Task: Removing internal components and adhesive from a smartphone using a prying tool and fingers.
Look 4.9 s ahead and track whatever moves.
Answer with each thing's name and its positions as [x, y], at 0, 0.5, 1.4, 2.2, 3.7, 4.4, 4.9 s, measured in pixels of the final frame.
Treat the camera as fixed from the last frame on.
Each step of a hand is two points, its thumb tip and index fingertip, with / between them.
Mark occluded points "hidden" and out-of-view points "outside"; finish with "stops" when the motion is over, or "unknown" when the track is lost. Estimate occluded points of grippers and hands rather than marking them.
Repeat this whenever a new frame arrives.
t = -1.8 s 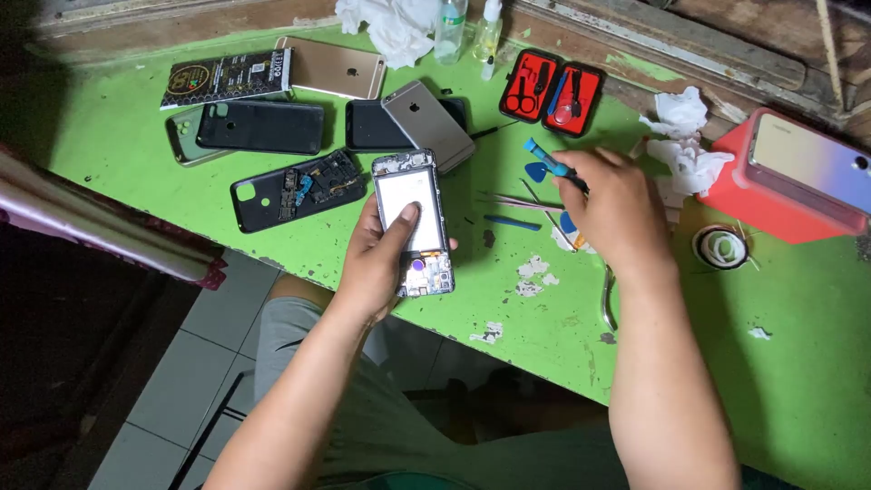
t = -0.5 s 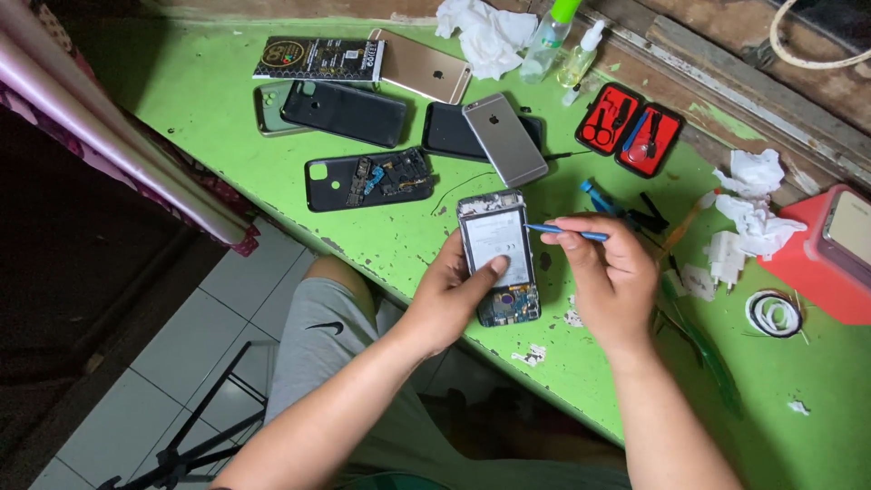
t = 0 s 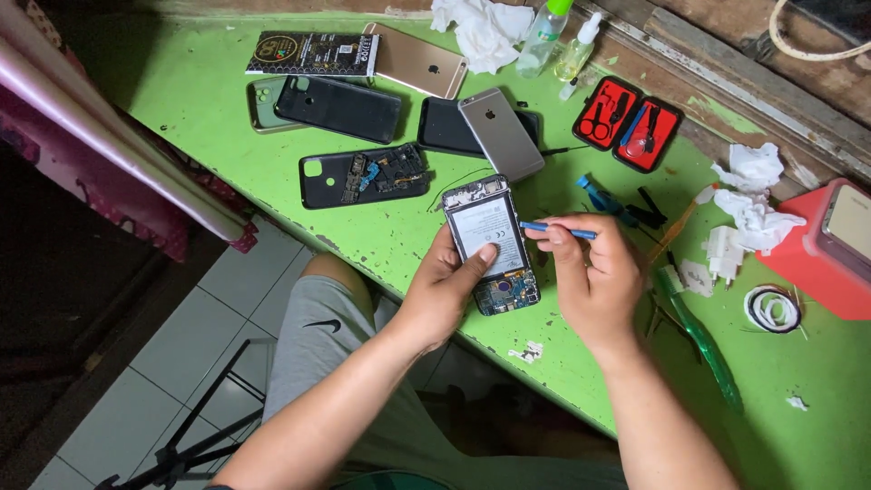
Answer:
opened smartphone with exposed battery: [491, 245] [493, 246] [500, 254] [504, 267] [507, 271] [505, 269] [495, 261]
blue plastic pry stick: [558, 230] [553, 236] [561, 232] [577, 228] [574, 231] [611, 229] [558, 258]
left hand: [490, 249]/[487, 218] [495, 255]/[493, 219] [501, 258]/[503, 226] [499, 265]/[508, 233] [503, 272]/[516, 246] [498, 274]/[513, 243] [490, 266]/[500, 226]
right hand: [556, 229]/[555, 227] [549, 231]/[550, 227] [550, 227]/[551, 224] [574, 227]/[571, 215] [570, 227]/[572, 211] [629, 214]/[639, 189] [574, 229]/[557, 210]

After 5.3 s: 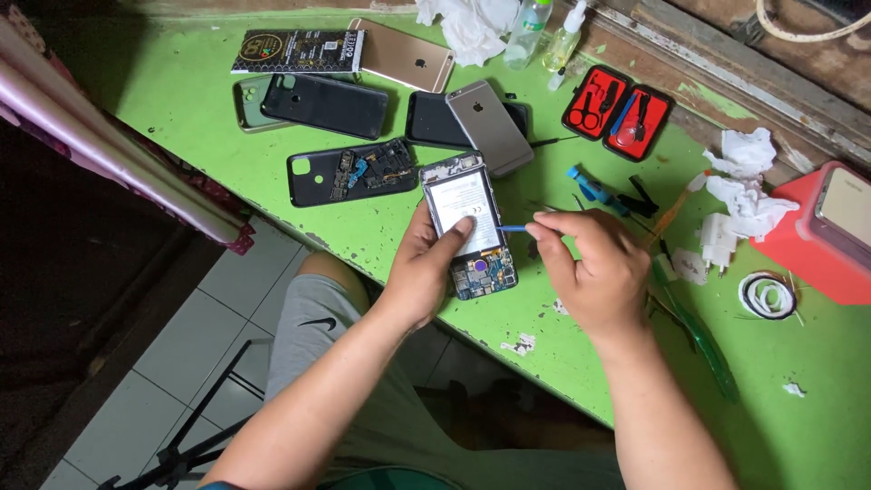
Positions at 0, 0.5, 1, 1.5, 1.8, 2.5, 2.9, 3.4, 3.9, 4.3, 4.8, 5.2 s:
opened smartphone with exposed battery: [468, 226] [454, 214] [451, 212] [450, 207] [443, 205] [445, 205] [444, 204] [448, 206] [471, 214] [473, 218] [457, 217] [454, 212]
blue plastic pry stick: [521, 229] [519, 232] [517, 234] [508, 233] [506, 225] [507, 224] [517, 223] [500, 221] [535, 247] [533, 233] [518, 231] [507, 233]
left hand: [467, 220]/[464, 193] [453, 214]/[444, 187] [450, 213]/[440, 187] [452, 217]/[441, 184] [441, 207]/[432, 179] [443, 206]/[434, 181] [443, 208]/[434, 182] [452, 217]/[440, 189] [482, 230]/[480, 200] [477, 232]/[473, 195] [452, 218]/[453, 190] [450, 213]/[443, 185]
right hand: [534, 221]/[537, 212] [538, 233]/[545, 228] [529, 235]/[538, 234] [513, 223]/[524, 239] [523, 216]/[524, 230] [521, 220]/[524, 228] [533, 223]/[535, 221] [507, 233]/[507, 231] [522, 238]/[517, 239] [533, 227]/[534, 222] [545, 235]/[530, 231] [525, 240]/[518, 233]

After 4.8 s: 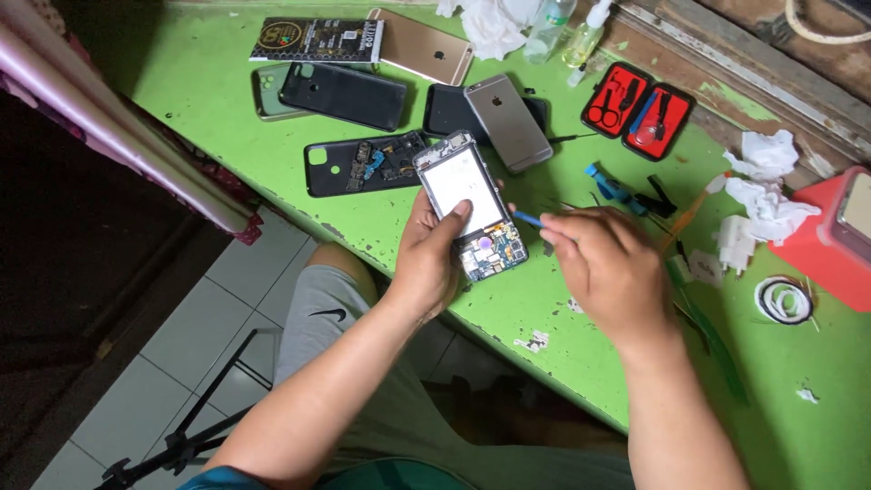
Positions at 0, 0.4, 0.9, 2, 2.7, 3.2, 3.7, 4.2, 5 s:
opened smartphone with exposed battery: [471, 206] [467, 202] [461, 196] [479, 219] [485, 226] [489, 221] [498, 215] stops
blue plastic pry stick: [533, 220] [522, 222] hidden [591, 253] [591, 253] [591, 253] hidden hidden hidden
blue triangular opening pick: [632, 242] [632, 242] [632, 242] [642, 247] [674, 216] [556, 221] [541, 214] [540, 210] [540, 206]
left hand: [467, 206]/[468, 178] [464, 202]/[458, 173] [456, 195]/[452, 173] [482, 219]/[470, 183] [485, 228]/[482, 186] [490, 226]/[481, 179] [499, 225]/[492, 182] [502, 227]/[495, 184] [509, 231]/[505, 188]
right hand: [560, 226]/[545, 221] [540, 230]/[533, 223] [528, 226]/[521, 225] [650, 246]/[639, 238] [670, 208]/[671, 240] [566, 231]/[548, 207] [548, 212]/[552, 204] [544, 207]/[555, 199] [537, 201]/[546, 207]

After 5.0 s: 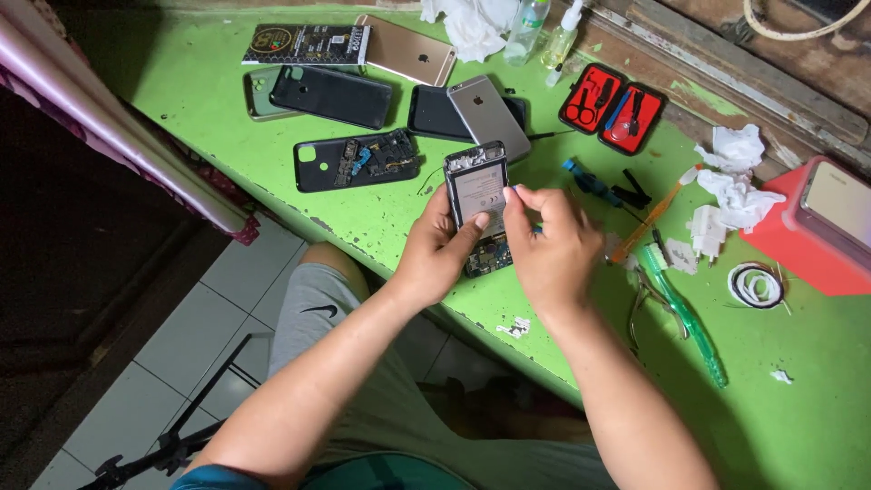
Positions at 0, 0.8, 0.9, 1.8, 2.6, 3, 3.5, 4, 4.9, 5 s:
opened smartphone with exposed battery: [480, 208] [479, 207] [475, 205] [470, 202] [484, 214] [484, 214] [486, 216] [487, 216] [473, 191] [470, 186]
blue triangular opening pick: [513, 192] [509, 193] [507, 198] [508, 194] [520, 183] [520, 172] [522, 173] [523, 181] [530, 179] [524, 187]
left hand: [487, 218]/[482, 177] [487, 220]/[481, 178] [485, 217]/[477, 175] [479, 209]/[471, 171] [490, 223]/[489, 185] [488, 222]/[488, 186] [489, 223]/[490, 188] [493, 223]/[495, 183] [479, 194]/[478, 156] [469, 183]/[470, 143]
right hand: [513, 189]/[520, 194] [504, 191]/[517, 200] [500, 195]/[517, 204] [500, 194]/[523, 198] [520, 187]/[531, 196] [520, 174]/[529, 185] [521, 175]/[535, 187] [524, 183]/[534, 194] [524, 186]/[537, 169] [524, 191]/[530, 173]

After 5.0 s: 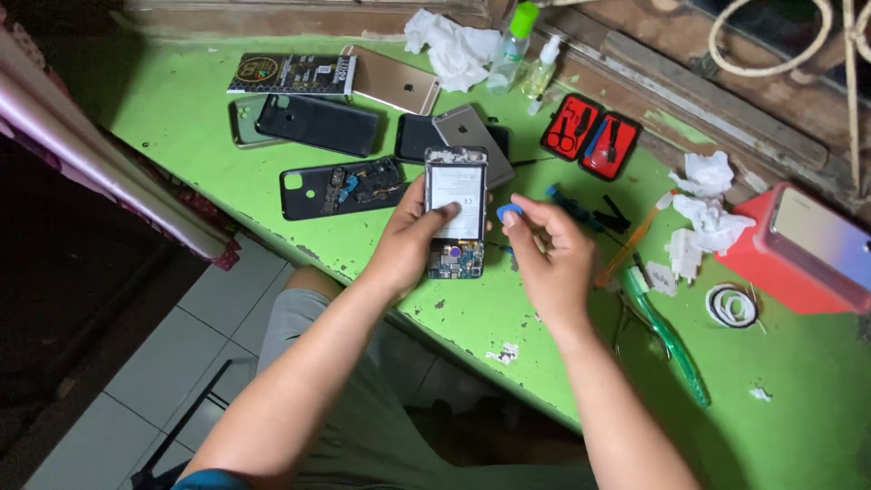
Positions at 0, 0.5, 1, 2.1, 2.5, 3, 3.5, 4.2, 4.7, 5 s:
opened smartphone with exposed battery: [456, 212] [455, 205] [463, 207] [459, 213] [454, 216] [460, 216] [465, 209] [474, 221] [474, 185] [448, 170]
blue triangular opening pick: [509, 214] [496, 225] [496, 229] [492, 227] [485, 234] [489, 235] [500, 228] [512, 214] [539, 241] [521, 256]
left hand: [455, 210]/[456, 170] [437, 199]/[444, 158] [448, 208]/[452, 162] [441, 209]/[450, 169] [440, 208]/[449, 171] [453, 205]/[458, 168] [461, 212]/[462, 164] [472, 232]/[465, 178] [470, 182]/[468, 142] [438, 171]/[444, 141]
right hand: [508, 218]/[514, 200] [496, 229]/[502, 214] [493, 224]/[496, 217] [488, 233]/[490, 218] [474, 241]/[483, 222] [482, 242]/[489, 224] [494, 231]/[504, 233] [512, 219]/[517, 204] [548, 245]/[555, 236] [533, 248]/[513, 241]

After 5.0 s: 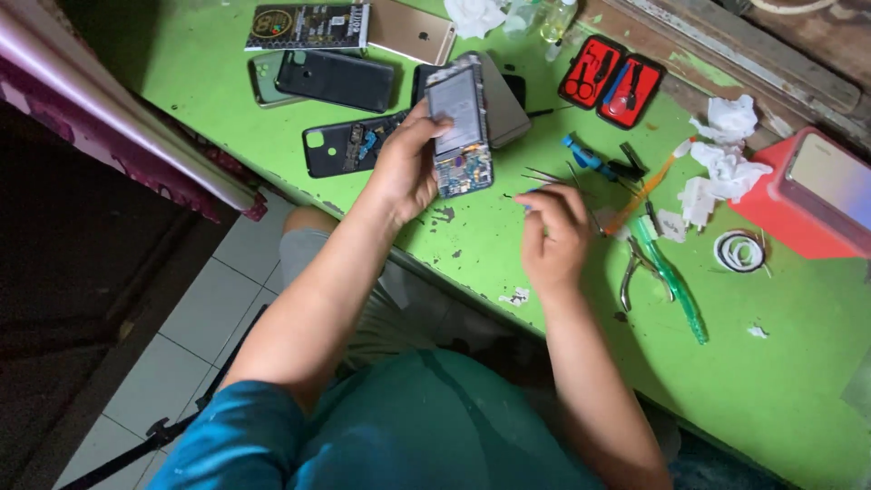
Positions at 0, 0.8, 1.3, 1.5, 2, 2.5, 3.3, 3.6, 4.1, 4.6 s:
opened smartphone with exposed battery: [459, 125] [467, 178] [469, 177] [470, 178] [469, 175] [473, 177] [474, 176] [472, 175] [470, 176] [464, 179]
blue triangular opening pick: [528, 208] [521, 183] [513, 190] [512, 189] [510, 187] [510, 192] [515, 189] [518, 186] [559, 203] [518, 225]
left hand: [448, 128]/[454, 95] [460, 184]/[450, 142] [466, 183]/[455, 138] [468, 184]/[458, 139] [467, 182]/[461, 140] [472, 186]/[468, 143] [473, 186]/[468, 141] [471, 183]/[465, 138] [463, 179]/[460, 140] [455, 174]/[460, 142]
right hand: [539, 200]/[520, 194] [520, 188]/[525, 177] [520, 190]/[525, 181] [517, 191]/[523, 185] [506, 183]/[511, 188] [508, 188]/[513, 195] [510, 189]/[517, 188] [512, 187]/[521, 184] [567, 208]/[574, 206] [533, 227]/[523, 205]

